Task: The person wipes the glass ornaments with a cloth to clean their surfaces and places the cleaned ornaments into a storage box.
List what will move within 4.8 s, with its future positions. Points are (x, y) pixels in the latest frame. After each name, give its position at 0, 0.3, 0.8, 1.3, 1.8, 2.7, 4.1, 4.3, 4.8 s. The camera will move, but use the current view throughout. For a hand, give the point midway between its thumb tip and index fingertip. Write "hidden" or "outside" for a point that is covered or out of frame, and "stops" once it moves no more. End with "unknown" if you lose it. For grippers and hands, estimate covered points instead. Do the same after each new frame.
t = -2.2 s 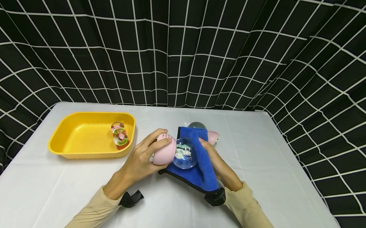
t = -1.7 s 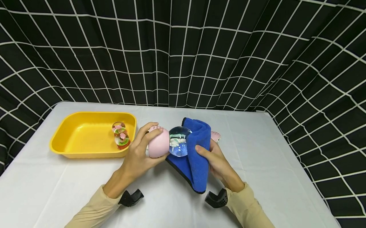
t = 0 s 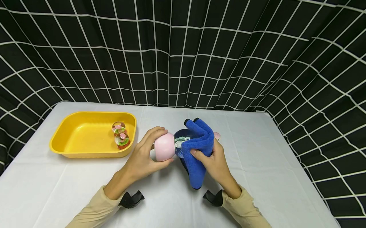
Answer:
large snow globe with pink base: (174, 145) (175, 146) (179, 156) (183, 162) (187, 166) (179, 150) (175, 143) (176, 144) (179, 145)
blue cleaning cloth: (197, 150) (197, 151) (199, 155) (205, 160) (210, 168) (204, 162) (199, 151) (197, 149) (196, 147)
left hand: (173, 147) (174, 150) (179, 159) (181, 167) (182, 169) (176, 155) (169, 146) (170, 147) (175, 149)
right hand: (196, 142) (197, 142) (198, 147) (203, 147) (205, 145) (203, 140) (198, 140) (194, 143) (193, 142)

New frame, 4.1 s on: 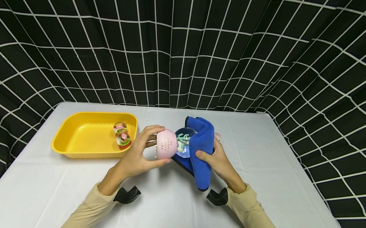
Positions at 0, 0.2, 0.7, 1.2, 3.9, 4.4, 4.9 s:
large snow globe with pink base: (177, 143) (177, 144) (180, 146) (179, 144) (189, 163) (189, 157) (184, 150)
blue cleaning cloth: (200, 151) (198, 149) (197, 147) (196, 146) hidden hidden (209, 162)
left hand: (170, 146) (171, 147) (176, 149) (175, 148) (182, 168) (179, 167) (177, 159)

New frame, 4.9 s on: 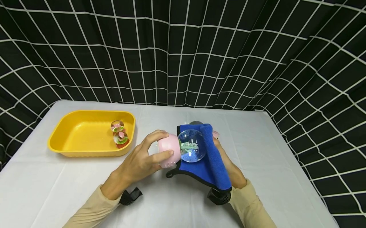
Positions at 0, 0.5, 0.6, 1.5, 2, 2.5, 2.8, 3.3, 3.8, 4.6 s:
large snow globe with pink base: (182, 148) (176, 148) (176, 147) (171, 155) (168, 155) (163, 149) (161, 145) (158, 137) (167, 142) (170, 144)
blue cleaning cloth: (207, 160) (203, 156) (203, 156) (196, 155) (189, 159) (195, 152) (200, 148) (204, 145) (193, 153) (196, 151)
left hand: (174, 157) (171, 157) (171, 157) (176, 153) (175, 154) (168, 150) (161, 143) (154, 138) (161, 144) (172, 146)
right hand: (206, 136) (205, 133) (206, 133) (197, 140) (185, 151) (195, 143) (202, 137) (207, 132) (194, 137) (195, 139)

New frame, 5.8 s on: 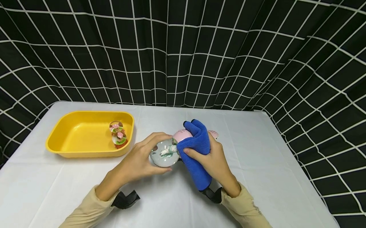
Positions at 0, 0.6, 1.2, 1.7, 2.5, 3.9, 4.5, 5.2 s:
large snow globe with pink base: (172, 149) (176, 155) (173, 151) (177, 153) (174, 143) (167, 137) (173, 146) (178, 164)
blue cleaning cloth: (196, 153) (200, 154) (197, 152) (200, 153) (197, 148) (203, 143) (197, 150) (205, 160)
left hand: (175, 154) (183, 165) (178, 161) (178, 163) (170, 145) (168, 140) (177, 152) (181, 169)
right hand: (193, 138) (197, 136) (195, 139) (198, 137) (197, 135) (205, 134) (199, 135) (198, 144)

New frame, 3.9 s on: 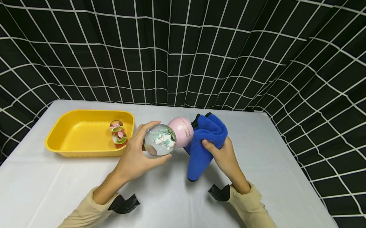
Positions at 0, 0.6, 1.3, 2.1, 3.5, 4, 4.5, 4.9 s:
large snow globe with pink base: (169, 137) (174, 147) (180, 164) (182, 171) (183, 164) (177, 144) (171, 135) (163, 129)
blue cleaning cloth: (205, 144) (198, 151) (207, 160) (207, 165) hidden hidden (192, 159) (183, 159)
left hand: (169, 140) (178, 152) (183, 169) (181, 173) (176, 167) (171, 153) (164, 145) (159, 138)
right hand: (206, 134) (200, 135) (199, 144) (198, 149) unknown

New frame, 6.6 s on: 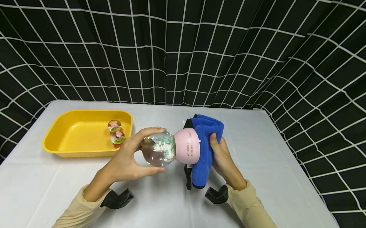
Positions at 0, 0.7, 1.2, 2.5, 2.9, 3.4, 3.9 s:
large snow globe with pink base: (171, 148) (156, 141) (101, 115) (90, 123) (93, 122) stops
blue cleaning cloth: (204, 147) (204, 147) (204, 147) (204, 147) (209, 145) (226, 136) (230, 135)
left hand: (167, 152) (150, 142) (100, 112) (93, 112) (92, 112) (119, 115) (163, 126)
right hand: (209, 134) (206, 129) (207, 131) (208, 131) (215, 128) (233, 121) (236, 119)

